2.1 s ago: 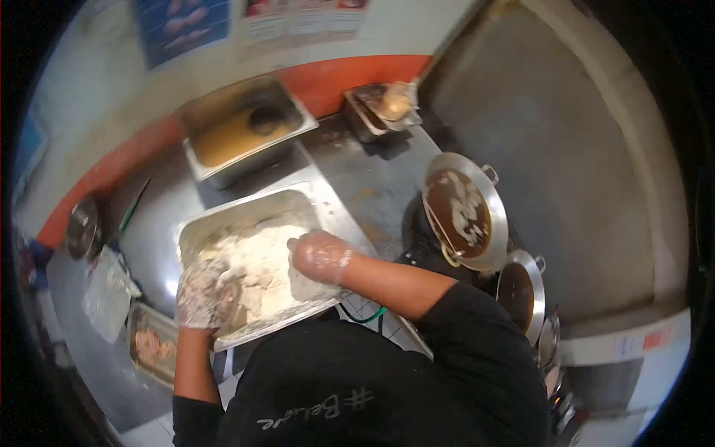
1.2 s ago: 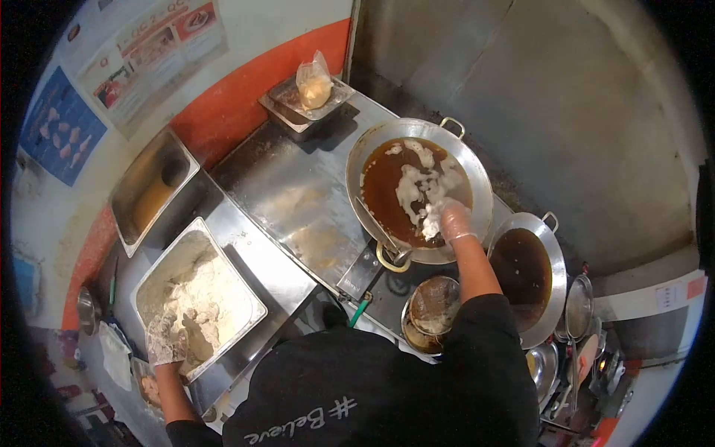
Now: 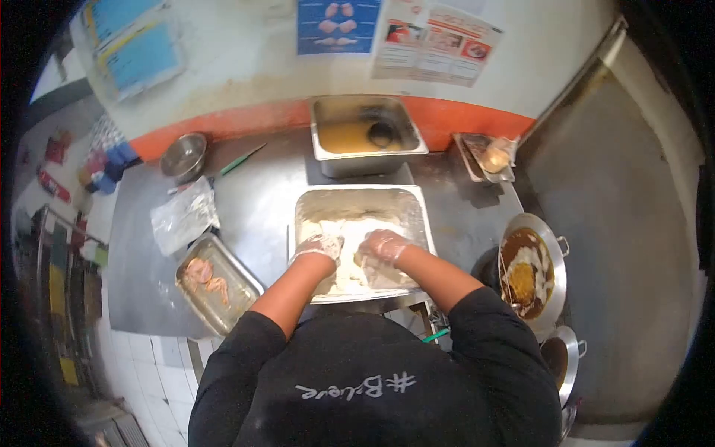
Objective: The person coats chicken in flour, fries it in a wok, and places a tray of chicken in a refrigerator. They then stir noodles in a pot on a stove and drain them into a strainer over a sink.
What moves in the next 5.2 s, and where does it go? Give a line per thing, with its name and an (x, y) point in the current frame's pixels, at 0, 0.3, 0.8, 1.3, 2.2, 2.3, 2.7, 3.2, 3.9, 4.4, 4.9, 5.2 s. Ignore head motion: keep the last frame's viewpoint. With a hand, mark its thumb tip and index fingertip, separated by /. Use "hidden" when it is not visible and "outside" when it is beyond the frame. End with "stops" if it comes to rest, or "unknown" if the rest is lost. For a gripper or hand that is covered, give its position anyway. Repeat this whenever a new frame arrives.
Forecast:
flour-coated chicken piece: (352, 241) (341, 231) (360, 227) (375, 223) (539, 244) (539, 252) hidden hidden hidden hidden hidden hidden
flour-coated chicken piece: hidden hidden hidden hidden hidden hidden hidden hidden (361, 247) (365, 237) (369, 239) (392, 236)
left hand: (337, 248)/(333, 244) (339, 253)/(342, 243) (348, 245)/(342, 226) (356, 238)/(350, 221) (364, 263)/(346, 252) (364, 265)/(346, 251) (361, 263)/(350, 253) (324, 270)/(335, 264) (342, 248)/(340, 243) (355, 254)/(354, 238) (352, 259)/(353, 244) (350, 268)/(349, 263)
right hand: (363, 262)/(365, 259) (341, 236)/(333, 224) (378, 229)/(372, 223) (389, 230)/(388, 227) (545, 246)/(542, 246) (540, 255)/(540, 256) (557, 255)/(554, 255) (366, 261)/(364, 259) (381, 259)/(372, 246) (378, 240)/(374, 231) (383, 248)/(382, 244) (399, 246)/(396, 242)

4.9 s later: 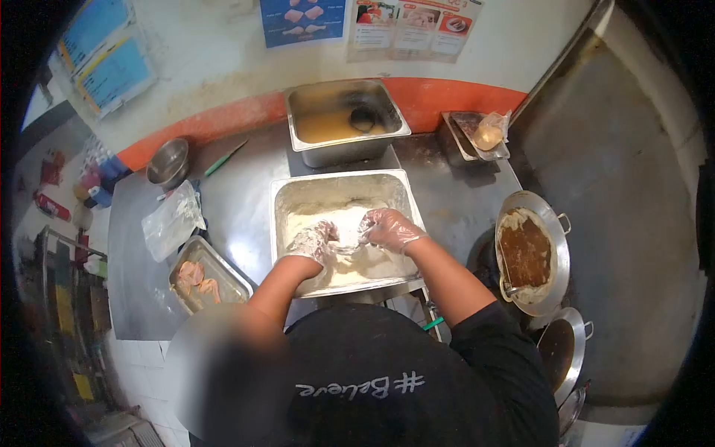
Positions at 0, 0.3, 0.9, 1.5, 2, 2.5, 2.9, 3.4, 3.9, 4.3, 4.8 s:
flour-coated chicken piece: (350, 230) (376, 225) (375, 229) (365, 222) (365, 222) (467, 216) (522, 236) hidden hidden hidden hidden
left hand: (333, 251)/(334, 236) (333, 261)/(332, 256) (365, 255)/(368, 236) (368, 252)/(356, 207) (374, 259)/(353, 209) (336, 282)/(322, 241) (313, 287)/(302, 268) (343, 280)/(340, 265) (307, 222)/(312, 209) (307, 223)/(315, 206) (308, 210)/(313, 188)
right hand: (364, 238)/(363, 234) (384, 235)/(380, 230) (392, 232)/(390, 232) (375, 240)/(373, 230) (380, 236)/(378, 230) (478, 221)/(475, 208) (529, 233)/(528, 232) (476, 180)/(474, 178) (321, 259)/(312, 251) (350, 250)/(339, 235) (342, 274)/(333, 272)

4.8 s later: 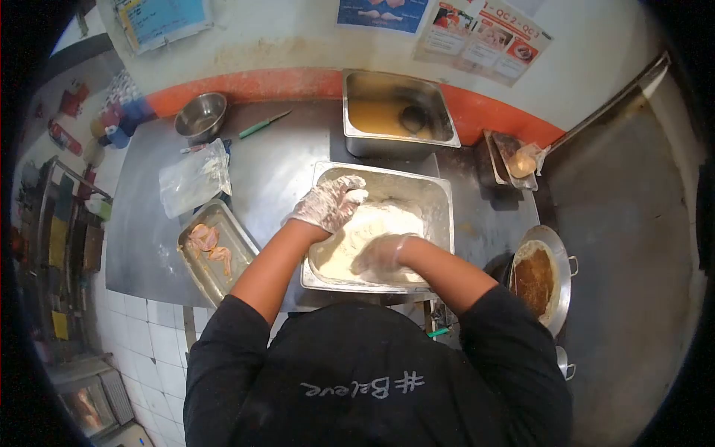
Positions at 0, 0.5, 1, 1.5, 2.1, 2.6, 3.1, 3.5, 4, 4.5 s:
flour-coated chicken piece: hidden hidden hidden hidden (381, 227) (404, 231) (464, 222) (553, 286) hidden hidden
left hand: (355, 202)/(365, 180) (353, 218)/(347, 210) (350, 211)/(341, 206) (347, 212)/(341, 208) (377, 231)/(371, 225) (363, 246)/(358, 236) (371, 260)/(359, 238) (364, 244)/(367, 223) (400, 248)/(402, 232) (391, 262)/(389, 240)
right hand: (368, 271)/(358, 267) (403, 227)/(395, 205) (371, 270)/(378, 263) (369, 233)/(364, 225) (385, 237)/(384, 227) (413, 240)/(410, 236) (473, 236)/(472, 233) (556, 291)/(556, 289) (530, 242)/(532, 239) (409, 229)/(415, 230)

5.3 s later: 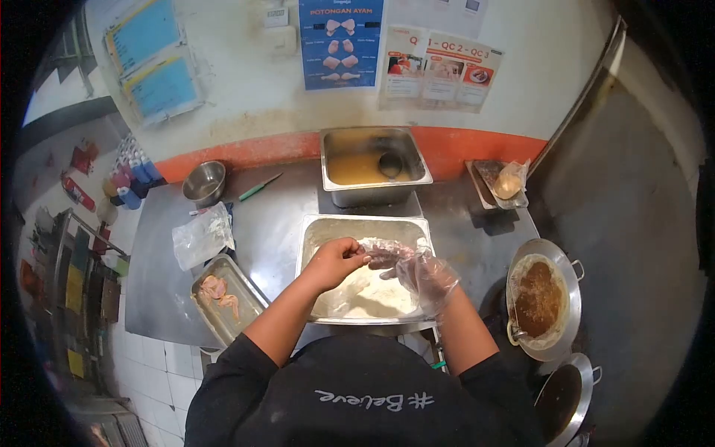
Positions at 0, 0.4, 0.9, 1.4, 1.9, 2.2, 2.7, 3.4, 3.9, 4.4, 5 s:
shallow metal tray with raw chicken: (229, 299) (229, 299) (229, 299) (229, 299) (229, 299) (229, 299) (216, 327) (148, 434) (130, 415) (115, 420) hidden
clear plastic bag: (202, 236) (202, 236) (202, 236) (202, 236) (202, 236) (202, 236) (202, 236) (202, 236) (147, 250) (163, 287) (162, 335)
left hand: (368, 260)/(360, 257) (357, 245)/(352, 244) (359, 229)/(357, 233) (343, 225)/(344, 225) (322, 275)/(325, 252) (238, 296)/(238, 276) (141, 444)/(144, 428) outside (144, 433)/(148, 429) (126, 438)/(132, 435) unknown
right hand: (407, 250)/(377, 254) (395, 297)/(386, 269) (395, 300)/(379, 263) (396, 329)/(378, 301) (356, 356)/(359, 349) (289, 360)/(289, 342) (249, 340)/(251, 338) (181, 304)/(188, 282) (150, 249)/(152, 243) (156, 303)/(161, 298) (160, 381)/(161, 377)

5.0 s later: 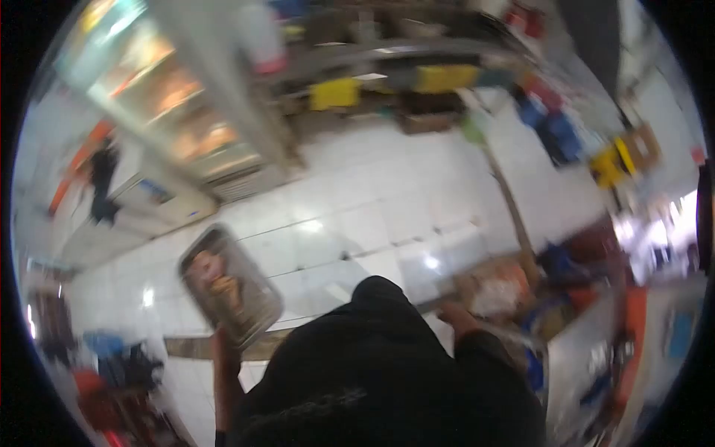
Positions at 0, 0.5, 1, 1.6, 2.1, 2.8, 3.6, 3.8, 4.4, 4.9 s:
shallow metal tray with raw chicken: (230, 285) (143, 268) (94, 255) (59, 149) (96, 16) (101, 6) hidden hidden hidden hidden
glass refrigerator door: (162, 89) (162, 89) (126, 68) (110, 65) (217, 3) (189, 14) (116, 73) stops
left hand: (232, 330)/(232, 322) (155, 298)/(157, 300) (99, 279)/(99, 277) (53, 176)/(60, 160) (85, 25)/(95, 20) (106, 45)/(108, 41) (155, 196)/(161, 189) (167, 194)/(176, 205) (156, 446)/outside outside
right hand: (437, 314)/(439, 309) (254, 179)/(256, 170) (109, 136)/(114, 119) (117, 191)/(122, 174) (184, 174)/(200, 157) (152, 191)/(175, 173) (127, 209)/(138, 187) (117, 224)/(120, 202) outside outside

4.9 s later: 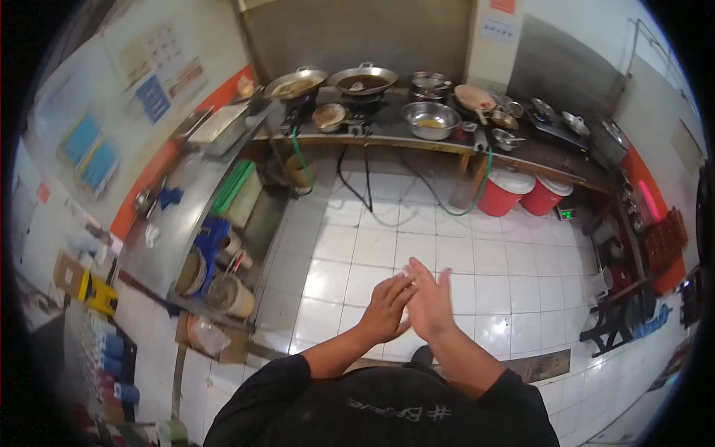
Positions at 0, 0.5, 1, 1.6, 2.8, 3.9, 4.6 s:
left hand: (418, 310)/(416, 288) (485, 200)/(486, 200) (340, 196)/(340, 199) (332, 96)/(323, 86) (288, 133)/(283, 137) (348, 158)/(344, 160) (498, 151)/(492, 150)
right hand: (441, 267)/(410, 260) (495, 287)/(503, 285) (437, 228)/(438, 223) (324, 74)/(309, 82) (361, 159)/(368, 166) (421, 224)/(427, 229) (504, 265)/(507, 273)

